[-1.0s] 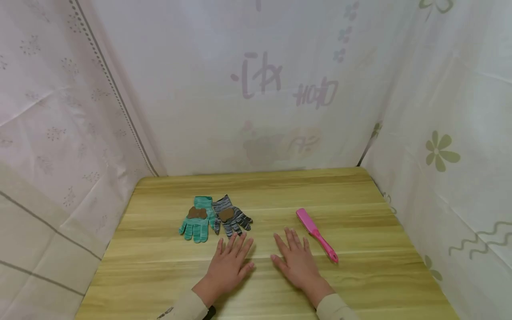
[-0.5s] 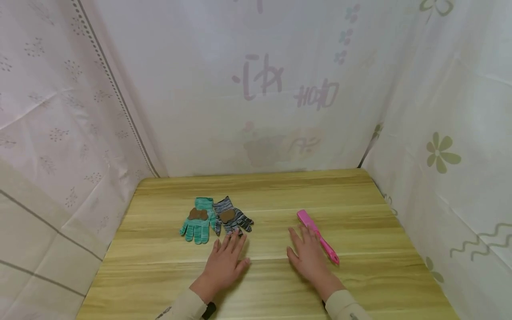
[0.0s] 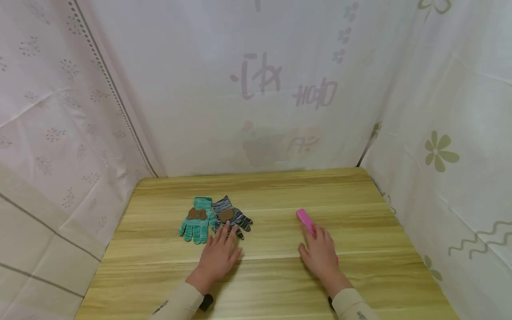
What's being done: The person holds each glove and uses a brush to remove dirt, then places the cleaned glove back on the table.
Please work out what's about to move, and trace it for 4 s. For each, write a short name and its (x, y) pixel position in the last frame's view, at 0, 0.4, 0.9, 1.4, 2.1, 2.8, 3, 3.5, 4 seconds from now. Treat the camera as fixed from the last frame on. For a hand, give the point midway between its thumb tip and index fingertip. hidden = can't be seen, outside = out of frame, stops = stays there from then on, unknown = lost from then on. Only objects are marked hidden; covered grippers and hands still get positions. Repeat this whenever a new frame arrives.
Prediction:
gray striped knit glove: (229, 216) (229, 216) (229, 216) (229, 216) (231, 217) (233, 218) (235, 219) (234, 223) (233, 227)
left hand: (247, 237) (236, 231) (232, 226) (227, 221) (228, 217) (229, 215) (231, 215) (231, 221) (228, 221)
right hand: (310, 233) (318, 233) (321, 234) (323, 235) (325, 235) (324, 237) stops

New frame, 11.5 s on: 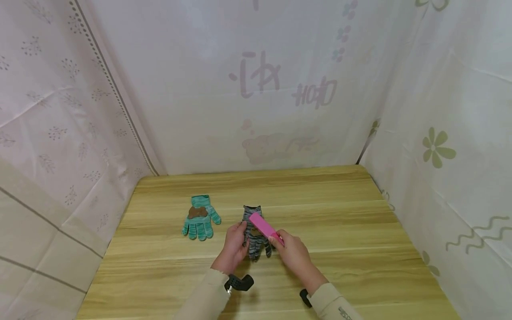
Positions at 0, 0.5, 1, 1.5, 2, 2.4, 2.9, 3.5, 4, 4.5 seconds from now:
right hand: (280, 238) (281, 238) (281, 236) (276, 228) (275, 234) (277, 236) (280, 227) (275, 235) (279, 236) (273, 232)

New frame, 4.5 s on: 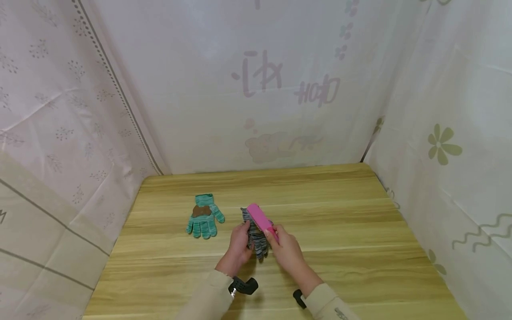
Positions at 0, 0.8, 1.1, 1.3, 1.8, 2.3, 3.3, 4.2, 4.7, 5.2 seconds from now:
pink brush: (267, 227) (277, 229) (276, 229) (277, 226) (273, 228) (276, 226) (275, 223) (277, 225) (279, 225) (282, 227)
right hand: (276, 231) (284, 234) (285, 234) (286, 231) (281, 232) (284, 231) (283, 228) (286, 231) (288, 231) (292, 231)

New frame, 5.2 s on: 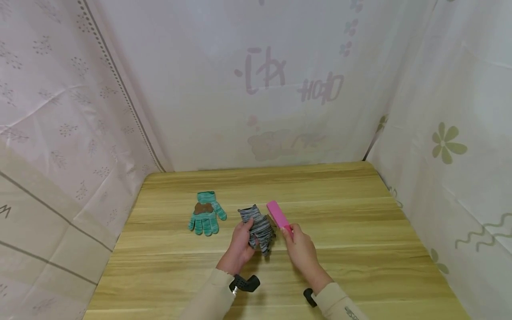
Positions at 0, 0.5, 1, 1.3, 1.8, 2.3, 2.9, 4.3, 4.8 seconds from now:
gray striped knit glove: (259, 229) (261, 229) (262, 228) (262, 229) (261, 230) (260, 231) (267, 240) (273, 243) (269, 244)
pink brush: (284, 225) (278, 222) (283, 221) (285, 221) (290, 224) (286, 225) (275, 227) stops
left hand: (262, 216) (265, 215) (265, 214) (265, 215) (264, 217) (265, 219) (274, 224) (282, 231) (279, 232)
right hand: (294, 228) (287, 226) (291, 226) (295, 226) (299, 228) (294, 231) (284, 234) (282, 239) (278, 234)

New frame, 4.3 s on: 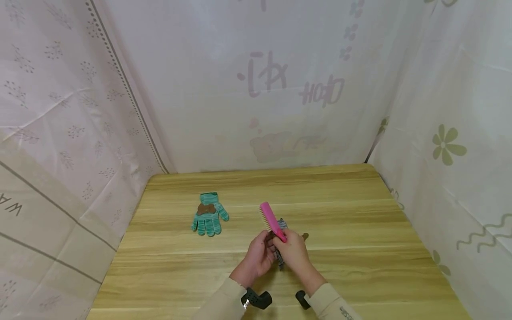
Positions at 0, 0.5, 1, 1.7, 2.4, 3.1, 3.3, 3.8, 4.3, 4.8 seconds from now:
gray striped knit glove: (275, 244) (271, 244) (267, 243) (272, 245) (272, 246) (265, 245) stops
pink brush: (276, 228) (273, 226) (273, 225) (286, 226) (288, 227) (276, 234) (271, 234) (274, 236) (278, 236) (282, 235)
left hand: (284, 232) (281, 233) (275, 227) (271, 229) (277, 230) (267, 228) stops

